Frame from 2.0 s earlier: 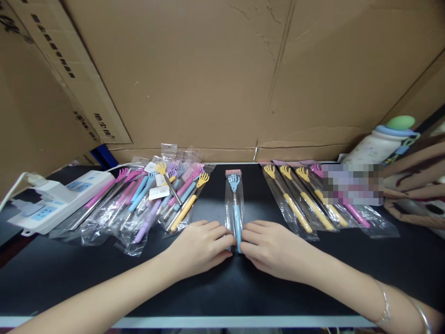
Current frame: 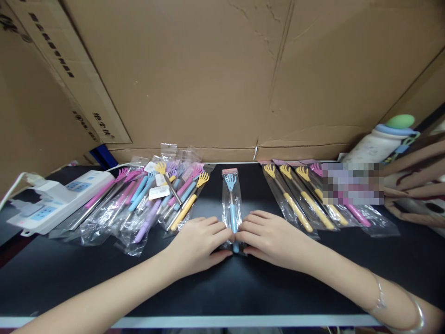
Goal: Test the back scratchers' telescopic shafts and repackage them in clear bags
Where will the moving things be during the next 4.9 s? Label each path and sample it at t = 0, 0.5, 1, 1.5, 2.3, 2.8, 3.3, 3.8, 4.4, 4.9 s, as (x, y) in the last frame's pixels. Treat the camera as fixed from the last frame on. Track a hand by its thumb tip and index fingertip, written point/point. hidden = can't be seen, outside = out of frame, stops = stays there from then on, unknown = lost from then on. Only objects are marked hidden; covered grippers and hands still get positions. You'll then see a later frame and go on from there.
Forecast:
left hand: (229, 246)/(226, 243) (228, 247)/(225, 242) (231, 251)/(227, 242) (225, 233)/(229, 225) (219, 229)/(225, 219) stops
right hand: (244, 246)/(238, 240) (242, 252)/(237, 239) (244, 255)/(242, 243) (259, 226)/(254, 216) (257, 225)/(254, 219) (251, 226)/(250, 217) (257, 226)/(250, 216) (261, 227)/(252, 217) (257, 230)/(246, 217) (250, 251)/(235, 231)

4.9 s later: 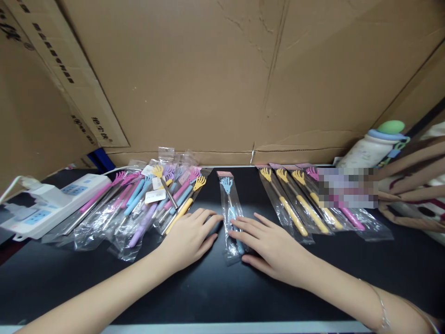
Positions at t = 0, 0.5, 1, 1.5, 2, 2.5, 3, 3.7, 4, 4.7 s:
blue back scratcher in clear bag: (232, 215) (252, 201) stops
yellow-claw telescopic back scratcher: (167, 188) (167, 188) (167, 188) (166, 190) (162, 189) (185, 189) (222, 222) stops
yellow handle grip: (179, 215) (179, 215) (179, 215) (179, 215) (179, 215) (179, 215) (179, 215) (181, 212) (182, 207) (226, 225)
left hand: (215, 233)/(222, 220) (215, 233)/(219, 223) (214, 233)/(219, 225) (165, 197)/(174, 200) (173, 199)/(173, 197) (191, 201)/(199, 202) (218, 244)/(223, 247) (187, 206)/(179, 206) (186, 202)/(179, 203) (216, 226)/(216, 225)
right hand: (244, 255)/(230, 235) (258, 229)/(248, 215) (264, 228)/(255, 213) (264, 225)/(259, 212) (264, 225)/(261, 214) (264, 222)/(259, 208) (265, 226)/(260, 217) (264, 226)/(259, 218) (265, 225)/(258, 218) (228, 228)/(228, 224)

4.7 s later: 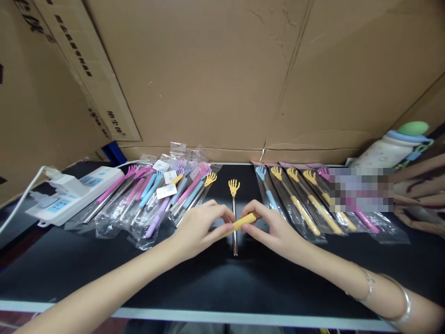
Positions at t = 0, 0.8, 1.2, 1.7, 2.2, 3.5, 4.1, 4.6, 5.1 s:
yellow-claw telescopic back scratcher: (234, 214) (234, 214) (234, 214) (234, 214) (234, 214) (246, 209) stops
yellow handle grip: (243, 222) (260, 221) (266, 221) (267, 226) (266, 227) (257, 222) (255, 218) stops
empty clear plastic bag: hidden (187, 153) (171, 125) (218, 218) (221, 219) (228, 214) (232, 209) stops
left hand: (232, 222)/(231, 222) (185, 174)/(178, 179) (179, 163)/(176, 159) (215, 212)/(223, 198) (222, 218)/(221, 210) (238, 266)/(236, 239) (237, 236)/(235, 238) (235, 243)/(236, 245) (238, 251)/(236, 248)
right hand: (244, 225)/(244, 221) (261, 204)/(264, 208) (261, 205)/(259, 197) (256, 207)/(257, 204) (260, 208)/(255, 211) (253, 221)/(246, 217) (246, 241)/(247, 242) (250, 237)/(247, 245) (247, 248)/(246, 247)

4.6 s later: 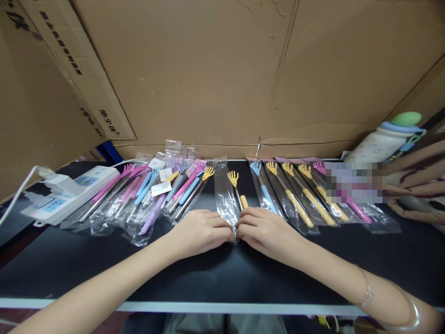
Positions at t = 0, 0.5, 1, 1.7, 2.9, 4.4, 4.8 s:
yellow-claw telescopic back scratcher: (240, 202) (240, 202) (240, 202) (240, 202) (212, 185) (216, 168) (206, 179)
yellow handle grip: (249, 212) (249, 212) (248, 215) (255, 212) (263, 182) (244, 194) (241, 207)
empty clear plastic bag: (226, 201) (225, 201) (225, 201) (218, 214) stops
left hand: (229, 236)/(230, 238) (231, 244)/(230, 241) (225, 231)/(225, 225) (229, 209)/(234, 208) (222, 183)/(238, 188) (233, 186)/(234, 192) (216, 182)/(217, 190)
right hand: (243, 230)/(241, 238) (241, 241)/(240, 240) (246, 221)/(248, 221) (255, 214)/(252, 215) (267, 190)/(261, 192) (230, 198)/(231, 200) (237, 205)/(233, 207)

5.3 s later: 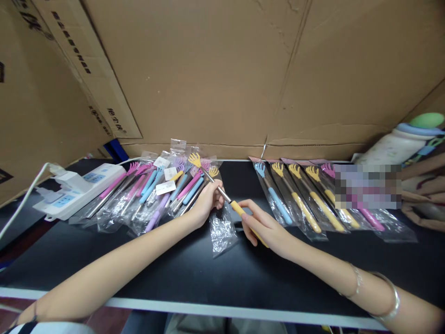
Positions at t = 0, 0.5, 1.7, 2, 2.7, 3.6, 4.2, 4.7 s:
yellow-claw telescopic back scratcher: (213, 182) (214, 181) (224, 174) (218, 179) (265, 177) (260, 179) stops
yellow handle grip: (248, 223) (250, 225) (253, 217) (242, 219) (236, 206) stops
left hand: (222, 181)/(220, 190) (224, 181)/(222, 192) (246, 199)/(240, 198) (233, 191)/(233, 198) (245, 203)/(249, 211) (241, 205)/(243, 214) (243, 205)/(242, 216) (244, 200)/(249, 210)
right hand: (240, 212)/(234, 212) (241, 212)/(235, 214) (244, 201)/(240, 206) (244, 203)/(241, 205) (264, 164)/(264, 176) (253, 175)/(252, 189) (251, 181)/(248, 193) (261, 173)/(250, 184)

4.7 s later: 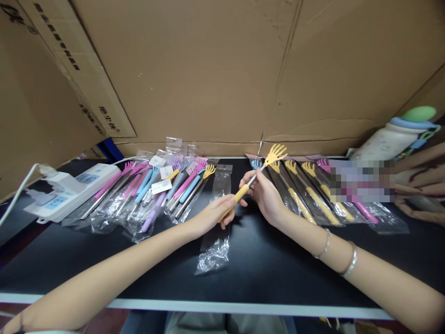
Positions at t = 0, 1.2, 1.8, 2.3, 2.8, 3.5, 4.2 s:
yellow-claw telescopic back scratcher: (256, 174) (239, 184) (232, 169) (241, 176) (237, 172) (241, 184) (239, 195)
yellow handle grip: (234, 201) (209, 179) (177, 168) (177, 175) (135, 174) (94, 184) (152, 193)
left hand: (240, 197)/(246, 207) (222, 187)/(229, 179) (194, 169)/(193, 170) (194, 174)/(190, 178) (156, 174)/(157, 176) (115, 182)/(122, 187) (172, 188)/(170, 195)
right hand: (256, 169)/(246, 181) (245, 187)/(246, 188) (267, 172)/(270, 172) (280, 177)/(285, 177) (311, 173)/(314, 171) (364, 173)/(350, 177) (298, 195)/(299, 196)

